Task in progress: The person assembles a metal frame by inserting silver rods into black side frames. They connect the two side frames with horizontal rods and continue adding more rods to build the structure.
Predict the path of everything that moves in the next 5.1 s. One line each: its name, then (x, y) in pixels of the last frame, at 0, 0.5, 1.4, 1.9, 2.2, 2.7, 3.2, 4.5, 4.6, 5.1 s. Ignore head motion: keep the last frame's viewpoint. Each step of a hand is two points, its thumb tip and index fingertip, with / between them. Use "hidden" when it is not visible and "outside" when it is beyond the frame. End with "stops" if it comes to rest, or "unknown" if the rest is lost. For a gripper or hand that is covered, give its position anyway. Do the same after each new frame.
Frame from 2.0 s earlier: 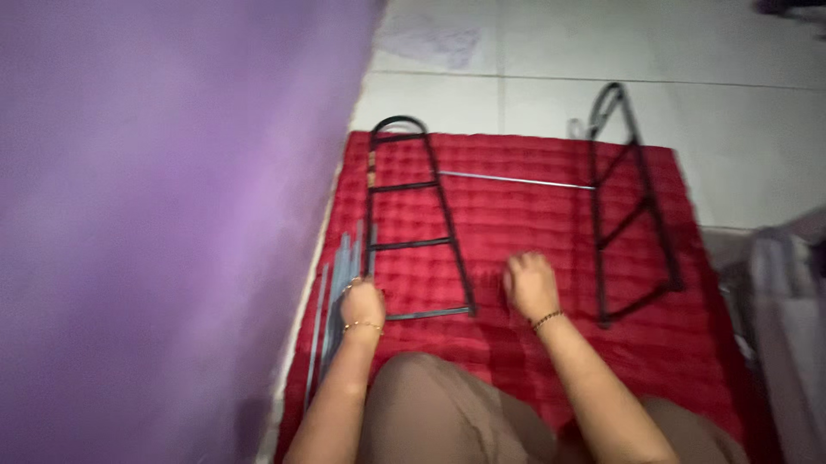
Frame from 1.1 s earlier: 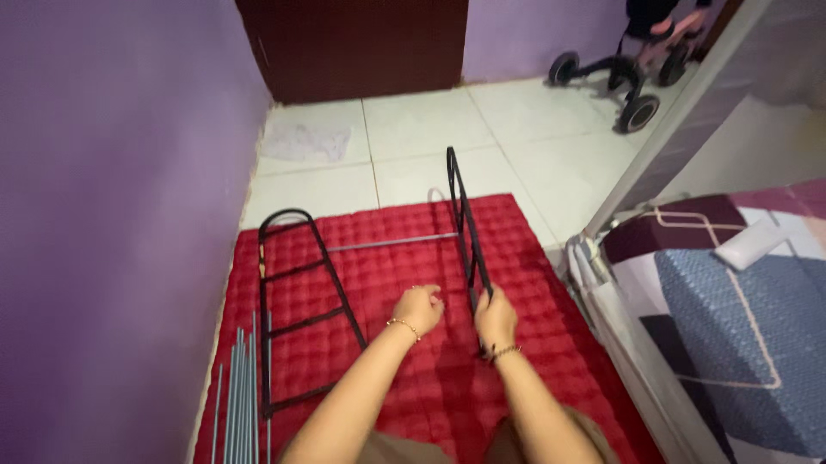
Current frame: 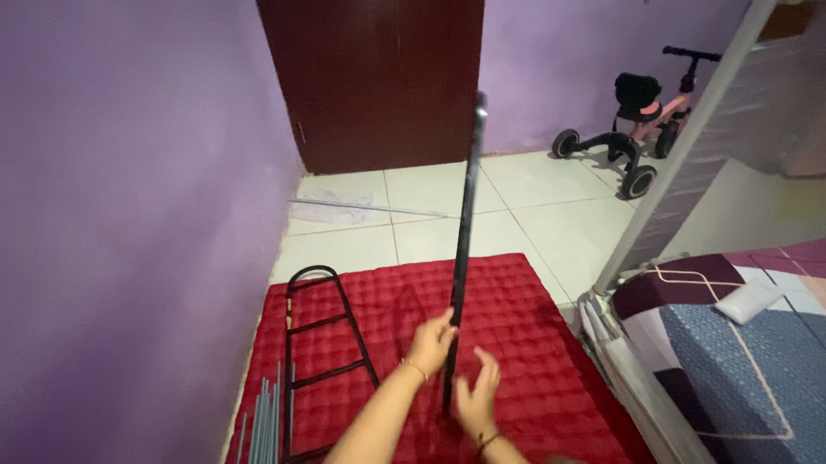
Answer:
black arched side frame: (463, 258) (469, 263) (485, 309) (484, 309) (487, 311) (487, 311) (487, 251) (385, 247) (386, 255) (374, 269)
silver metal rod: (374, 209) (338, 226) (338, 314) (329, 325) (324, 330) (334, 359) hidden (496, 333) (503, 340) (387, 276)
left hand: (454, 329)/(452, 307) (455, 364)/(455, 344) (425, 283)/(430, 274) (419, 287)/(426, 279) (428, 289)/(428, 285) (425, 288)/(424, 298) (414, 258)/(413, 265) (369, 285)/(367, 272) stops
right hand: (461, 376)/(478, 350) (465, 280)/(469, 267) (492, 339)/(505, 321) (459, 277)/(464, 266) (453, 290)/(449, 285) (446, 289)/(442, 281) (436, 268)/(437, 250) (385, 278)/(385, 272) (388, 284)/(390, 276) (387, 284)/(391, 283)

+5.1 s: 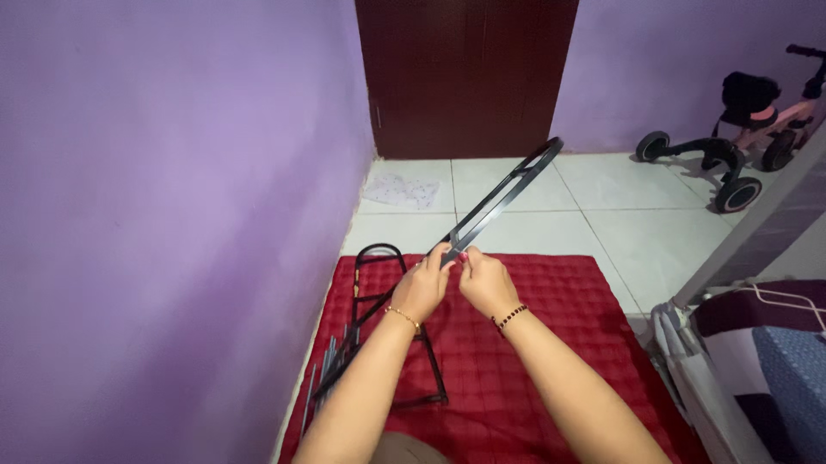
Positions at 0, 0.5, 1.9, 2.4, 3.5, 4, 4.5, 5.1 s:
black arched side frame: (452, 245) (456, 245) (439, 253) (460, 249) (447, 241) (510, 235) (529, 251) (524, 254)
silver metal rod: (461, 255) (514, 316) (454, 266) (505, 362) (493, 323) (415, 337) (456, 256) (456, 265)
left hand: (449, 265)/(446, 245) (439, 267)/(447, 241) (431, 265)/(438, 244) (430, 271)/(440, 243) (424, 267)/(425, 249) (439, 243)/(446, 248) (453, 263)/(455, 263) (451, 274)/(454, 274)
right hand: (465, 261)/(468, 261) (469, 261)/(463, 275) (461, 272)/(466, 292) (477, 289)/(489, 319) (448, 254)/(438, 231) (480, 233)/(472, 223) (459, 240)/(463, 232) (464, 251)/(462, 249)

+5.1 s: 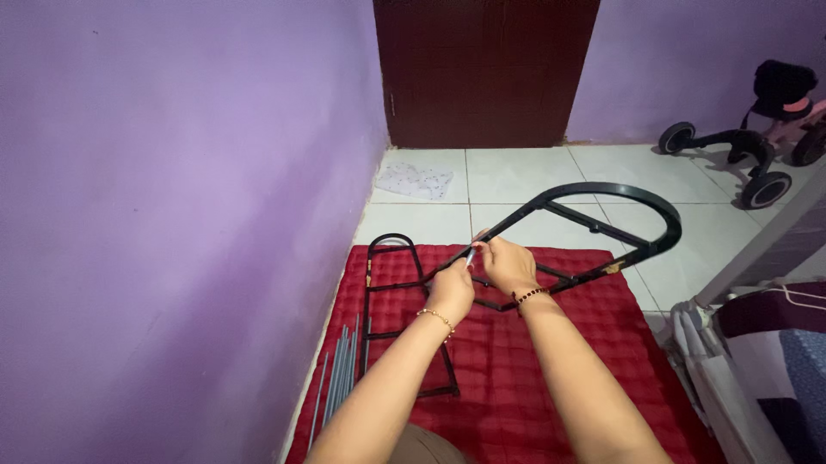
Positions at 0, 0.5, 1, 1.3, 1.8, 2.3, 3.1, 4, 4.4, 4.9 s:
black arched side frame: (542, 250) (523, 263) (509, 278) (513, 276) (508, 275) (489, 274) (464, 278) (446, 242) (436, 217) (448, 244)
silver metal rod: (470, 258) (459, 255) hidden hidden hidden hidden hidden (358, 395) (380, 362) (468, 262)
left hand: (465, 268)/(468, 268) (457, 264)/(459, 264) (467, 271)/(469, 267) (471, 272)/(474, 275) (470, 273)/(470, 276) (464, 281)/(462, 277) (461, 296)/(462, 289) (469, 292)/(470, 283) (471, 286)/(469, 276) (459, 276)/(460, 272)
right hand: (480, 244)/(477, 242) (480, 256)/(489, 249) (479, 263)/(469, 242) (481, 266)/(472, 246) (479, 265)/(470, 246) (471, 266)/(462, 247) (462, 262)/(475, 263) (477, 259)/(480, 267) (500, 248)/(478, 260) (492, 270)/(493, 251)

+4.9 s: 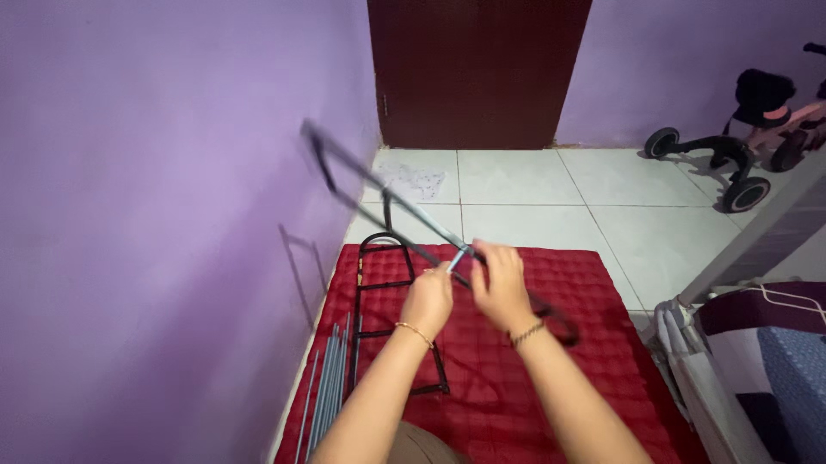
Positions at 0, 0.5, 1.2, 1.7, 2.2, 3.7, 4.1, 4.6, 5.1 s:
black arched side frame: (436, 242) (521, 262) (536, 279) (552, 300) (552, 292) (543, 287) (548, 271) (588, 276) (600, 272)
silver metal rod: (456, 260) (458, 264) (473, 277) (348, 364) (329, 344) (393, 293) (400, 284) (442, 259) (461, 259)
left hand: (447, 273)/(448, 270) (452, 271)/(460, 279) (464, 284)/(468, 286) (455, 300)/(453, 303) (450, 301)/(446, 303) (430, 288)/(416, 277) (414, 272)/(422, 272) (439, 255)/(449, 254) (428, 310)/(423, 298)
right hand: (478, 267)/(479, 249) (495, 285)/(507, 282) (496, 271)/(491, 266) (487, 276)/(484, 290) (470, 303)/(471, 299) (493, 302)/(495, 301) (504, 272)/(508, 270) (479, 254)/(478, 238) (479, 256)/(470, 244)

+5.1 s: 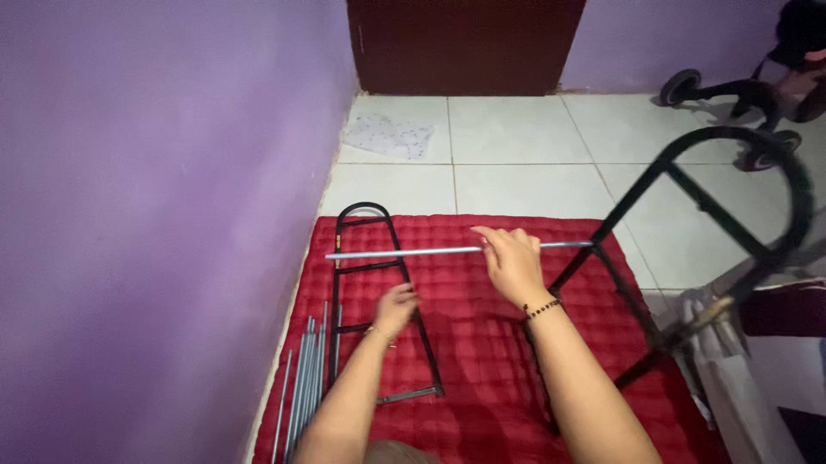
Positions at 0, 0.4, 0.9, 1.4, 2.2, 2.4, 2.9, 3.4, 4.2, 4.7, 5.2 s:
black arched side frame: (645, 277) (636, 275) (642, 276) (665, 285) (656, 287) (649, 285) (649, 289) (647, 288) (648, 293) (635, 282) (634, 290)
black arched side frame: (377, 299) (377, 299) (383, 298) (380, 276) (318, 287) (291, 331) (317, 299) (339, 299) (326, 304) (335, 297) (325, 304)
silver metal rod: (462, 250) (467, 246) (470, 245) (480, 248) (486, 236) (487, 240) (490, 246) (490, 247) (491, 244) (483, 246) (479, 251)
left hand: (420, 297)/(415, 281) (357, 334)/(341, 324) (353, 317)/(344, 313) (345, 323)/(345, 321) (355, 374)/(337, 347) (363, 366)/(336, 340) (359, 359)/(346, 329) (348, 318)/(340, 296) (335, 336)/(331, 314) (343, 332)/(344, 333) (309, 371)/(294, 306)
right hand: (485, 247)/(475, 231) (480, 256)/(462, 239) (476, 256)/(453, 236) (454, 265)/(444, 244) (415, 249)/(378, 216) (388, 244)/(384, 235) (373, 249)/(370, 243) (362, 250)/(364, 244) (372, 241)/(365, 237) (370, 252)/(366, 243) (363, 258)/(352, 245)

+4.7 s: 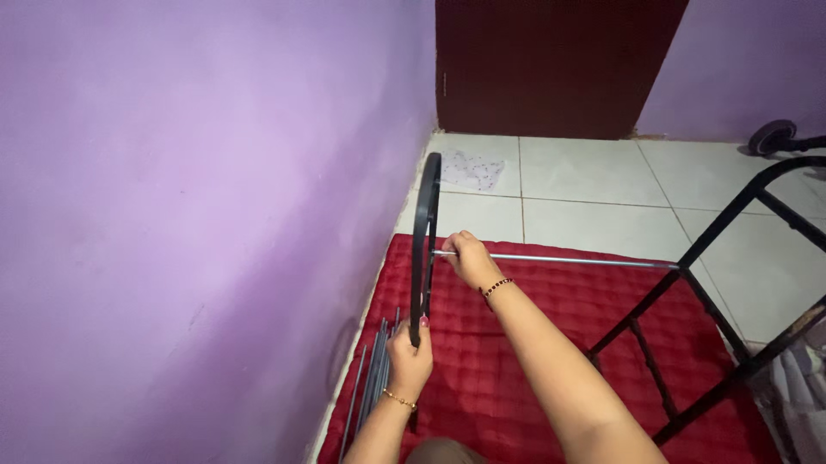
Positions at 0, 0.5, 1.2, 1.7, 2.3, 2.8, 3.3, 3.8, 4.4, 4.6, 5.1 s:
black arched side frame: (712, 302) (711, 305) (713, 301) (720, 302) (731, 300) (725, 292) (728, 287) (745, 275) (730, 267) (715, 265) (715, 265)
black arched side frame: (422, 286) (418, 287) (429, 290) (426, 291) (428, 291) (430, 290) (440, 281) (443, 254) (442, 253) (442, 251) (446, 246)
silver metal rod: (555, 259) (552, 261) (557, 262) (558, 263) (560, 262) (557, 259) (561, 254) (569, 232) (566, 231) stops
left hand: (424, 319)/(424, 321) (402, 340)/(389, 288) (427, 259)/(432, 248) (434, 260)/(439, 264) (434, 256)/(437, 270) (423, 262)/(415, 246) (455, 321)/(431, 295) (446, 297)/(444, 297) (457, 292)/(436, 269) (457, 297)/(424, 267) (412, 376)/(399, 352)
right hand: (449, 257)/(446, 248) (444, 260)/(436, 248) (440, 261)/(439, 256) (441, 263)/(445, 258) (468, 263)/(467, 255) (471, 262)/(469, 252) (546, 257)/(536, 245) (577, 242)/(551, 233) (567, 245)/(555, 219) (562, 252)/(553, 227) (432, 366)/(427, 348)

